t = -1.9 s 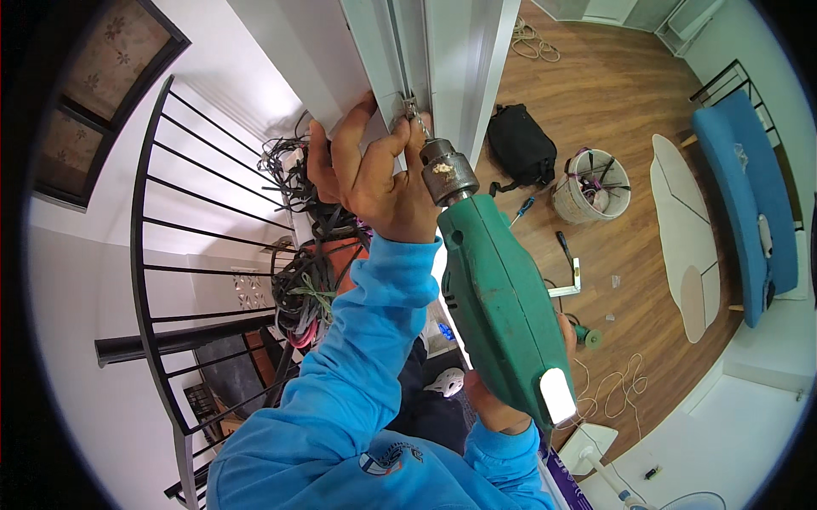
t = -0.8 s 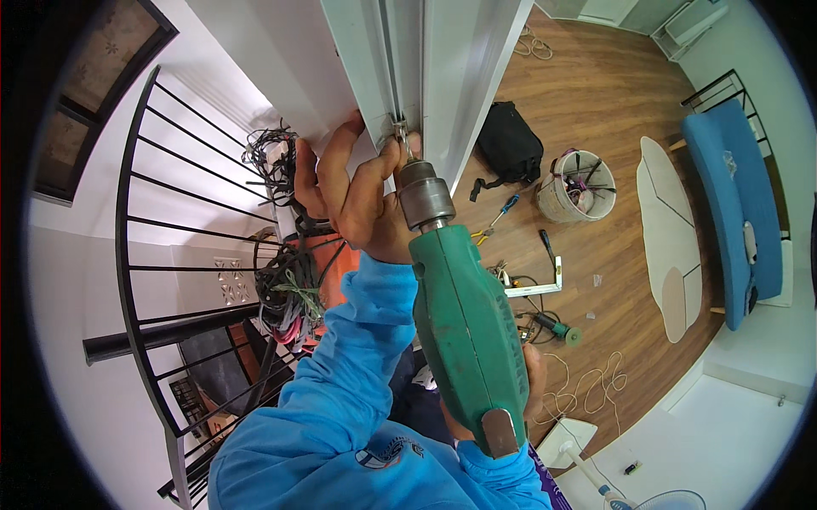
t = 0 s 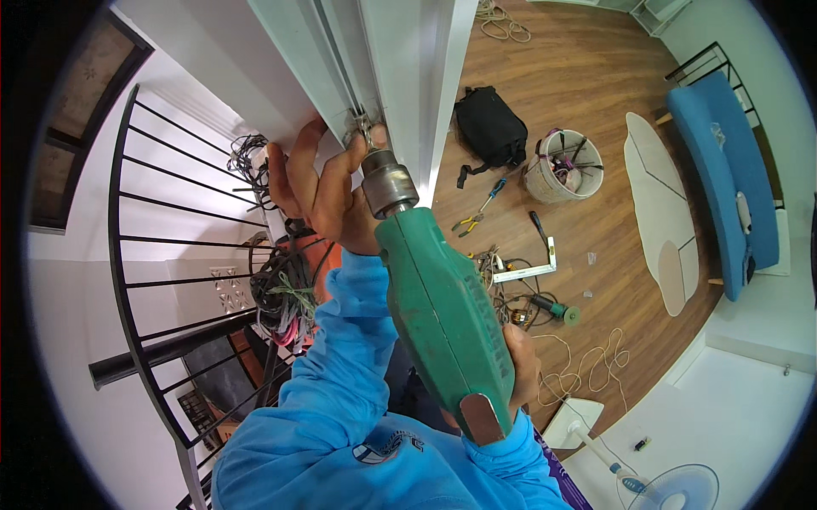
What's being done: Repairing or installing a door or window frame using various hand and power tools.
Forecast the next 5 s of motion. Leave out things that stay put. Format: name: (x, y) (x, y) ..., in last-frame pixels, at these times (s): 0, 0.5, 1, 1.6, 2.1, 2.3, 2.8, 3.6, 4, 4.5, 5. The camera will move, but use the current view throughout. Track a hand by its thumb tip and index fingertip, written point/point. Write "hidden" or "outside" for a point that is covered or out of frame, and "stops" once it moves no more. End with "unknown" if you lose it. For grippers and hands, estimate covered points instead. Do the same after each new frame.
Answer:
green electric drill: (440, 303) (442, 304) (545, 322) (526, 301) (482, 290) (482, 290) (482, 290) hidden hidden hidden hidden
small metal latch piece: (361, 122) (360, 124) (354, 134) (400, 338) (378, 330) (381, 329) (403, 313) (476, 446) (506, 497) outside outside
left hand: (392, 130)/(363, 154) (389, 136)/(369, 146) (372, 142)/(358, 149) (399, 344)/(401, 333) (378, 335)/(378, 327) (383, 336)/(383, 330) (402, 322)/(397, 313) (471, 450)/(473, 444) (508, 499)/(511, 495) outside outside
right hand: (434, 380)/(510, 328) (430, 385)/(502, 327) (512, 355)/(567, 336) (524, 312)/(521, 300) (478, 303)/(466, 294) (445, 324)/(447, 325) (457, 477)/(460, 474) outside outside outside outside

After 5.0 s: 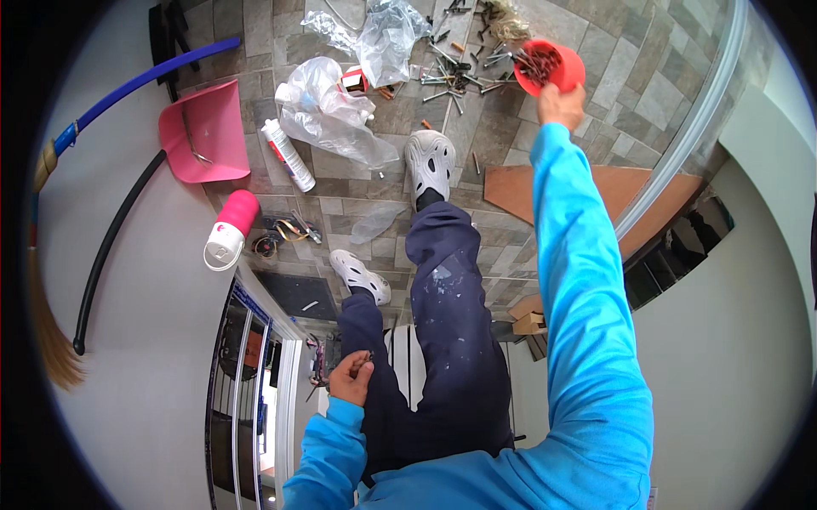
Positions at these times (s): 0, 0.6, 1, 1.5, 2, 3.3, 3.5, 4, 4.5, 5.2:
small metal latch piece: (366, 358) (379, 358) (387, 357) (393, 359) (385, 351) (298, 360) (305, 380) hidden hidden hidden
red plastic cup of fasteners: (549, 69) (555, 86) stops
left hand: (369, 365)/(365, 353) (382, 365)/(378, 354) (390, 363)/(385, 353) (394, 365)/(391, 354) (386, 358)/(382, 348) (305, 362)/(296, 356) (312, 384)/(304, 378) (358, 395)/(350, 390) (330, 379)/(325, 374) (321, 405)/(314, 398)
right hand: (556, 86)/(582, 83) (515, 94)/(519, 96) (496, 100)/(500, 100) (509, 109)/(513, 108) (459, 135)/(464, 129) (479, 77)/(503, 26) unknown

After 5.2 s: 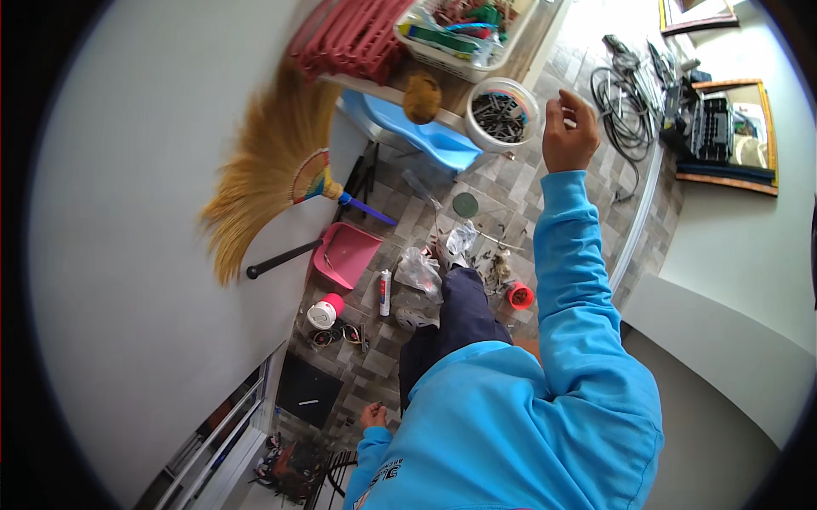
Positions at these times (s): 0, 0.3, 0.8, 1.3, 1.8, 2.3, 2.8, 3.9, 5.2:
small metal latch piece: hidden (384, 413) (386, 414) (389, 414) (382, 421) (374, 429) (365, 437) (343, 503) (249, 488)
small screw: hidden hidden hidden hidden hidden hidden (362, 445) (339, 506) hidden
left hand: (382, 406)/(376, 403) (389, 413)/(382, 410) (390, 415)/(383, 411) (395, 414)/(389, 411) (411, 410)/(404, 405) (424, 415)/(418, 413) (370, 441)/(358, 434) (344, 504)/(340, 502) (250, 489)/(247, 485)
right hand: (557, 102)/(562, 94) (547, 95)/(547, 86) (487, 126)/(486, 127) (499, 121)/(491, 118) (489, 130)/(490, 131) (492, 98)/(504, 94) (357, 444)/(358, 434) (337, 508)/(337, 502) (248, 486)/(248, 483)

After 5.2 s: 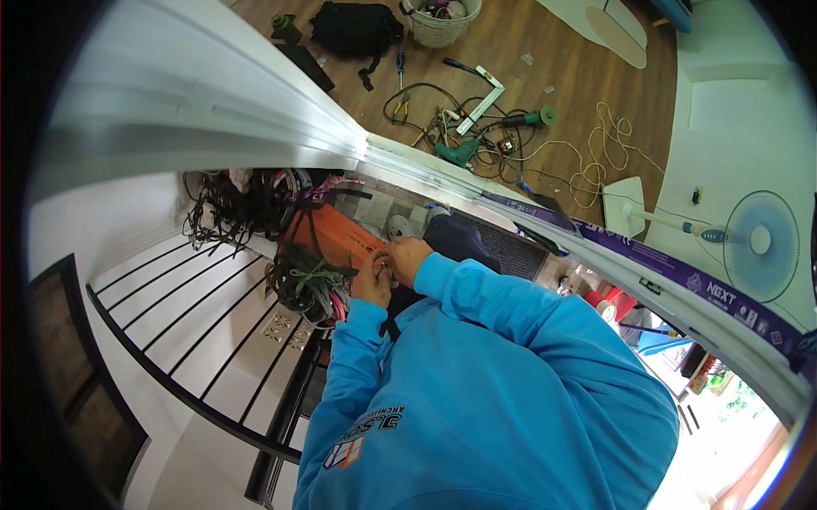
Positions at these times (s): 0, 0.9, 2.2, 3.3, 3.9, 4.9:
small metal latch piece: (382, 263) (409, 187) (386, 145) (324, 157) (323, 148) (250, 99)
long screwdriver with black and yellow handle: hidden hidden (459, 96) (407, 199) (416, 187) (376, 160)
small screw: hidden (414, 183) hidden (328, 152) (328, 144) (255, 98)
left hand: (381, 268)/(380, 251) (401, 178)/(407, 177) (387, 147)/(391, 147) (330, 160)/(316, 147) (328, 152)/(312, 137) (267, 76)/(240, 100)
right hand: (388, 261)/(388, 251) (419, 186)/(420, 185) (461, 118)/(466, 110) (463, 236)/(454, 200) (472, 219)/(461, 193) (441, 201)/(424, 166)

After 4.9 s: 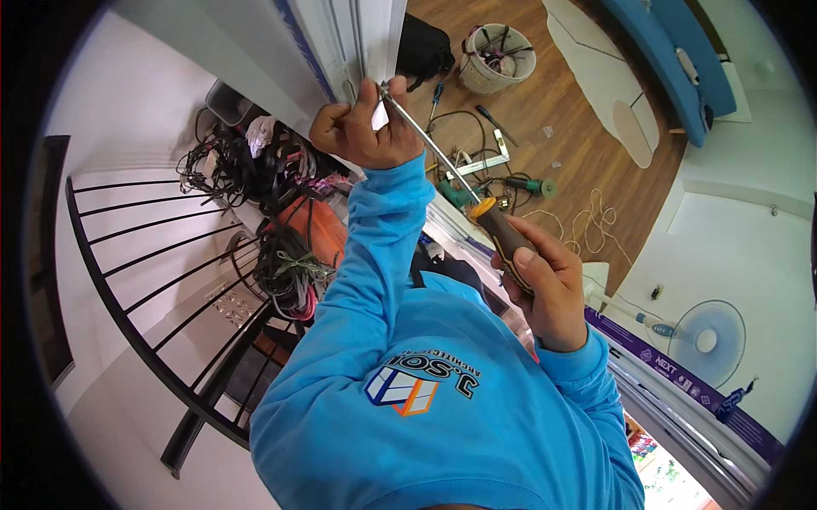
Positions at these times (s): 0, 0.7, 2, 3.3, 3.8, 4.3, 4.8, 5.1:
small metal latch piece: (380, 92) (352, 90) (347, 83) (338, 84) (339, 84) (343, 88) (353, 94) (345, 87)
long screwdriver with black and yellow handle: (475, 203) (465, 200) (461, 195) (462, 199) (461, 205) (462, 190) (468, 180) (456, 183)
small screw: (386, 93) (354, 89) (354, 88) (352, 84) (351, 84) (356, 86) (362, 92) (355, 85)
left hand: (406, 81)/(371, 86) (377, 72)/(335, 71) (368, 69)/(332, 73) (360, 72)/(345, 86) (359, 67)/(346, 83) (358, 67)/(341, 85) (370, 85)/(346, 100) (371, 76)/(343, 94)
right hand: (520, 253)/(505, 221) (509, 256)/(501, 216) (499, 249)/(502, 204) (507, 251)/(509, 206) (523, 248)/(521, 208) (531, 226)/(524, 195) (522, 213)/(510, 195) (509, 221)/(500, 204)

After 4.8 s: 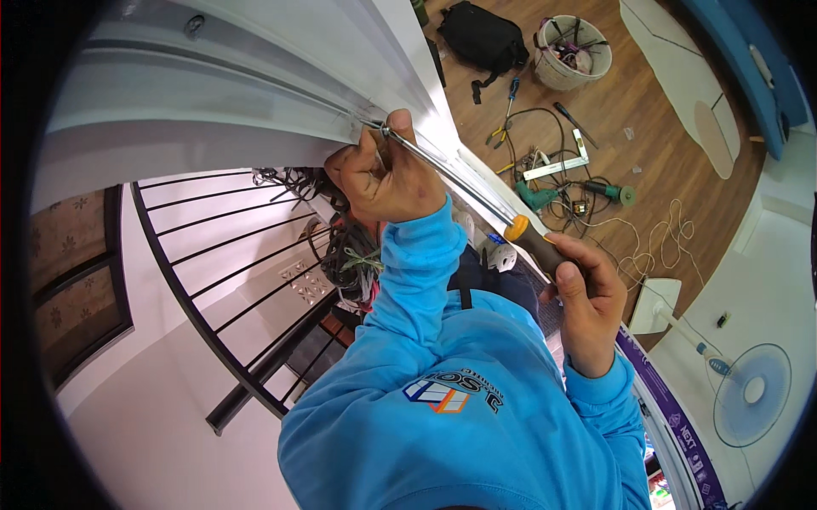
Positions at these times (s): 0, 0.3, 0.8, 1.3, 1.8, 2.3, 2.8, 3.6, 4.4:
small metal latch piece: (380, 130) (366, 128) (366, 128) (366, 130) (364, 130) (367, 129) (360, 129) (370, 124) (360, 128)
long screwdriver with black and yellow handle: (508, 222) (495, 226) (492, 233) (498, 251) (494, 255) (500, 255) (495, 253) (498, 236) (485, 259)
small screw: (386, 131) (372, 128) (373, 129) (373, 131) (370, 132) (373, 129) (367, 130) (374, 129) (367, 131)
left hand: (396, 120)/(375, 136) (389, 116)/(368, 132) (388, 115)/(369, 126) (390, 121)/(365, 127) (385, 115)/(364, 129) (389, 117)/(368, 130) (380, 119)/(359, 129) (389, 108)/(372, 126) (388, 115)/(367, 130)
right hand: (563, 266)/(555, 241) (548, 273)/(542, 251) (540, 285)/(541, 263) (547, 306)/(550, 283) (535, 320)/(559, 254) (556, 315)/(563, 254) (563, 305)/(604, 244) (545, 296)/(545, 280) (509, 314)/(520, 292)

